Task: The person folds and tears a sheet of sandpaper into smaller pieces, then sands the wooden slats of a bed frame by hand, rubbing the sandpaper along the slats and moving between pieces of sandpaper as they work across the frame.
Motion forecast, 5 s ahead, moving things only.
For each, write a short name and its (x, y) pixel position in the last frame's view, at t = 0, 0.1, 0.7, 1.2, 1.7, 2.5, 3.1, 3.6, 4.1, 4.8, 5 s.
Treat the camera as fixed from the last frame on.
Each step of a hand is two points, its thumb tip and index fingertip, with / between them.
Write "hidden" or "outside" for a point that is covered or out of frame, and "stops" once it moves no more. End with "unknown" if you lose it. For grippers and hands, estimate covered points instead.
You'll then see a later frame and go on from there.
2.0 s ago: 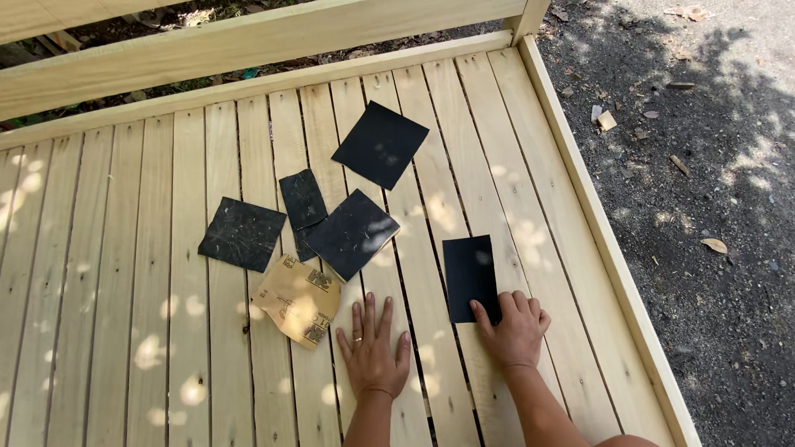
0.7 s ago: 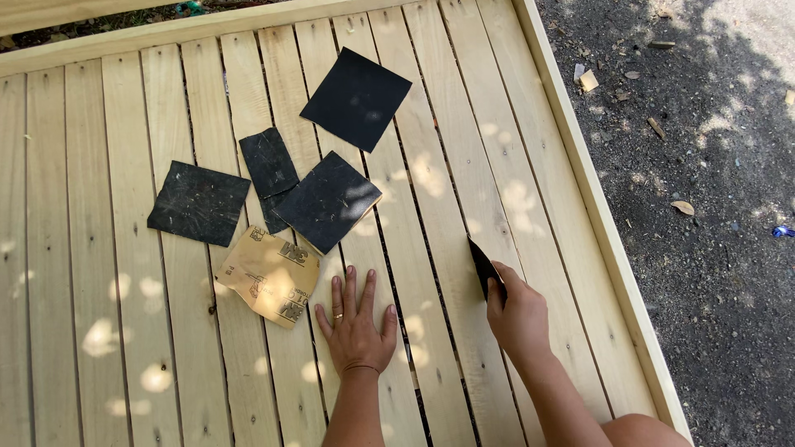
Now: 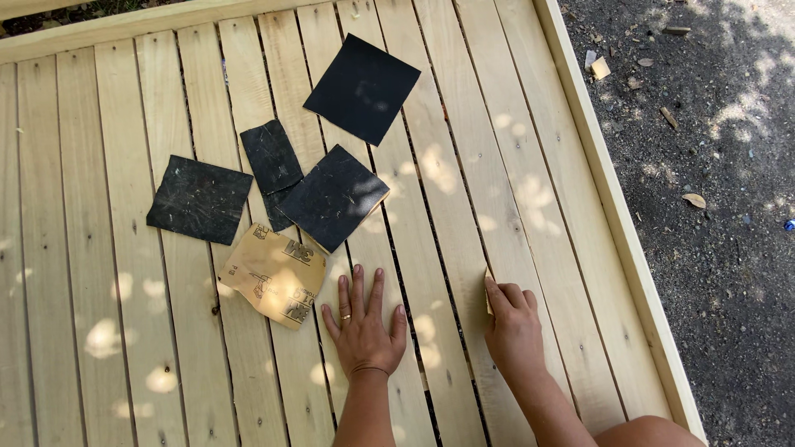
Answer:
black sandpaper piece with tan backing: (489, 291) (487, 282) (493, 292) (491, 282) (485, 274) (491, 282) (485, 275) (489, 272) (498, 305) (482, 273) (517, 315)
right hand: (495, 294)/(486, 266) (493, 289)/(484, 262) (503, 296)/(486, 271) (501, 290)/(486, 271) (504, 296)/(485, 272) (504, 296)/(484, 275) (503, 302)/(482, 278) (500, 289)/(488, 264) (508, 306)/(492, 277) (496, 291)/(480, 261) (537, 324)/(526, 298)

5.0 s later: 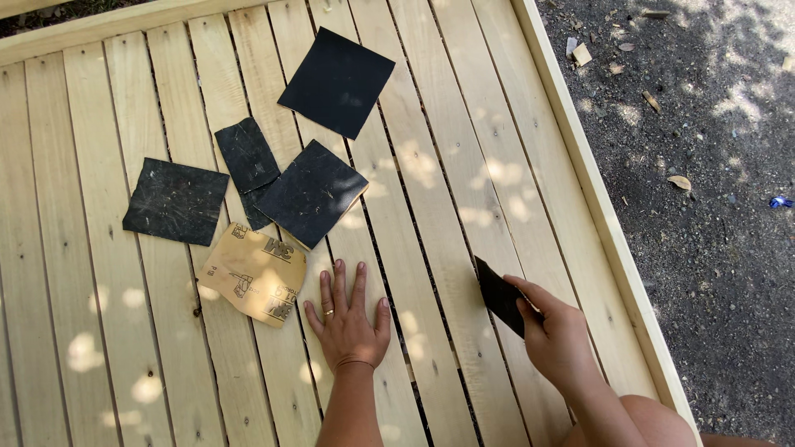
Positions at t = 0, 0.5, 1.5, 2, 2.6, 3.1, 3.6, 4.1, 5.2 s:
black sandpaper piece with tan backing: (502, 297) (537, 243) (504, 240) (501, 229) (510, 229) (525, 247) (515, 227) (522, 234) (521, 257)
left hand: (381, 300)/(360, 264) (377, 301)/(355, 266) (393, 290)/(352, 265) (392, 292)/(351, 267) (395, 288)/(353, 263) stops
right hand: (522, 304)/(510, 280) (555, 249)/(549, 226) (523, 266)/(504, 236) (527, 264)/(500, 234) (523, 228)/(510, 207) (530, 259)/(529, 247) (520, 234)/(521, 229) (526, 237)/(522, 218) (531, 254)/(512, 236)

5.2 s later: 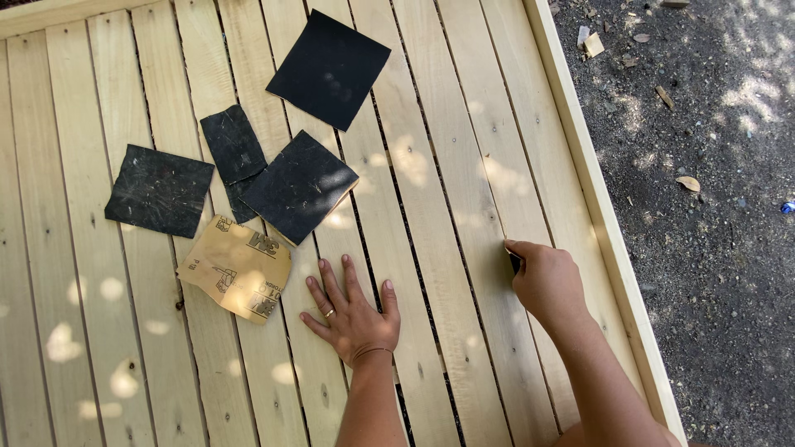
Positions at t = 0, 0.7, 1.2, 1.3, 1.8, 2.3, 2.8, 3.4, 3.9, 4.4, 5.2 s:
black sandpaper piece with tan backing: (513, 258) (506, 244) (495, 215) (503, 243) (501, 237) (496, 207) (506, 210) (519, 264) (542, 298) (535, 235) (549, 189)
left hand: (386, 283)/(344, 255) (386, 284)/(344, 257) (384, 283)/(344, 256) (385, 284)/(345, 257) (386, 284)/(344, 256) (386, 284)/(344, 256) (387, 284)/(345, 258) (388, 282)/(346, 256) (386, 283)/(345, 255) (376, 289)/(334, 261) (404, 284)/(372, 254)
right hand: (523, 256)/(504, 236) (513, 246)/(499, 228) (511, 239)/(495, 219) (515, 252)/(496, 231) (513, 246)/(496, 228) (508, 218)/(494, 202) (512, 203)/(500, 188) (529, 261)/(513, 244) (552, 291)/(538, 273) (556, 249)/(562, 218) (563, 231)/(560, 235)

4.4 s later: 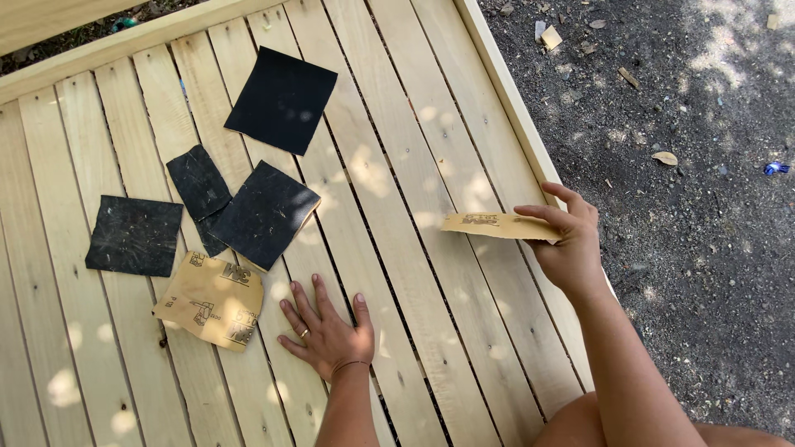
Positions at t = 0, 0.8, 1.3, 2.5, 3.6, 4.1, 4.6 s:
black sandpaper piece with tan backing: (501, 226) (511, 180) (511, 210) (497, 215) (478, 241) (467, 211) (465, 213)
left hand: (358, 298)/(314, 276) (385, 290)/(350, 265) (387, 290)/(352, 263) (390, 286)/(355, 259) (394, 286)/(358, 257) stops
right hand: (523, 237)/(523, 206) (530, 218)/(530, 222) (565, 200)/(558, 190) (492, 225)/(512, 193) (470, 245)/(478, 248) (470, 229)/(483, 239) (471, 226)/(481, 236)

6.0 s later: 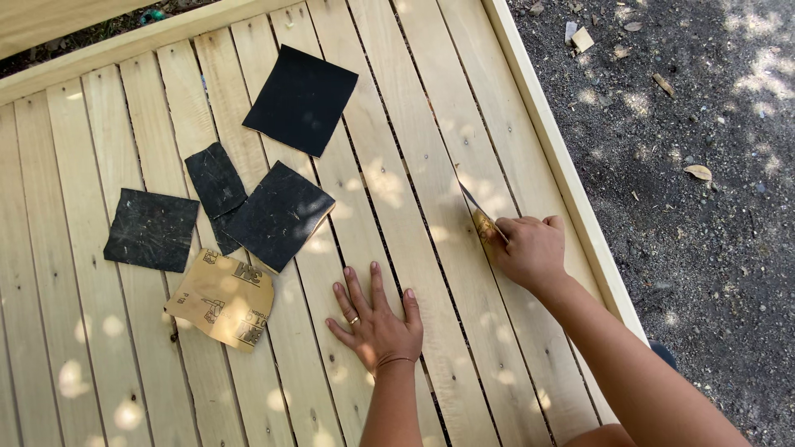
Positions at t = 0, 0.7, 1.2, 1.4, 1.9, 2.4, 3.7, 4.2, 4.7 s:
black sandpaper piece with tan backing: (482, 216) (489, 226) (499, 246) (487, 220) (490, 228) (506, 244) (653, 181) (457, 189) (413, 283)
left hand: (407, 288)/(371, 258) (406, 292)/(370, 262) (407, 291)/(371, 261) (407, 289)/(371, 259) (408, 289)/(371, 259) (408, 289)/(371, 259) (408, 280)/(368, 247) (310, 308)/(285, 269) (295, 356)/(270, 324)
right hand: (486, 229)/(502, 243) (477, 246)/(497, 251) (489, 249)/(501, 253) (486, 243)/(499, 246) (485, 247)/(497, 251) (488, 252)/(504, 257) (625, 208)/(634, 184) (463, 204)/(467, 179) (391, 299)/(437, 240)

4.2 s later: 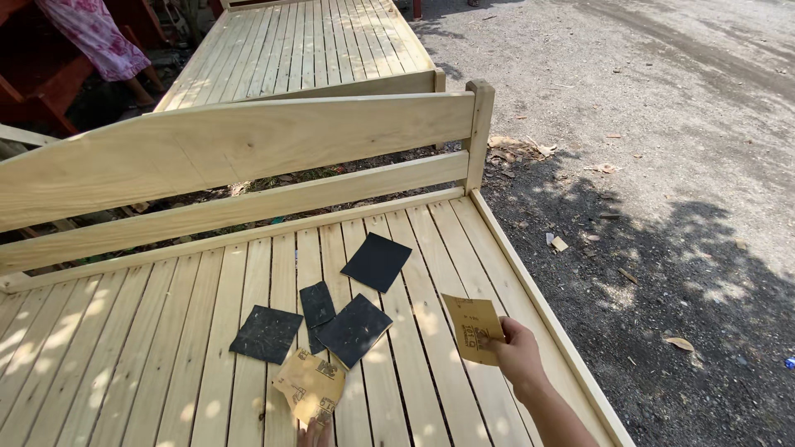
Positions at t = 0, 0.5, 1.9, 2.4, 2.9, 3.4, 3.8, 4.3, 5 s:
black sandpaper piece with tan backing: (475, 329) (444, 401) (414, 437) (386, 407) (369, 371) outside (340, 334) (372, 397) (359, 354)
worn tan printed sandpaper sheet: (309, 385) (309, 385) (309, 385) (309, 385) (307, 370) (317, 393) (303, 341) (297, 339) (297, 339)
left hand: (357, 430)/(341, 394) outside/(320, 444) outside outside/(318, 433) outside outside outside outside outside
right hand: (479, 339)/(481, 323) (429, 409)/(462, 370) outside/(384, 423) (371, 430)/(357, 397) (344, 381)/(338, 350) outside (318, 342)/(316, 319) (354, 410)/(345, 382) (341, 364)/(337, 339)

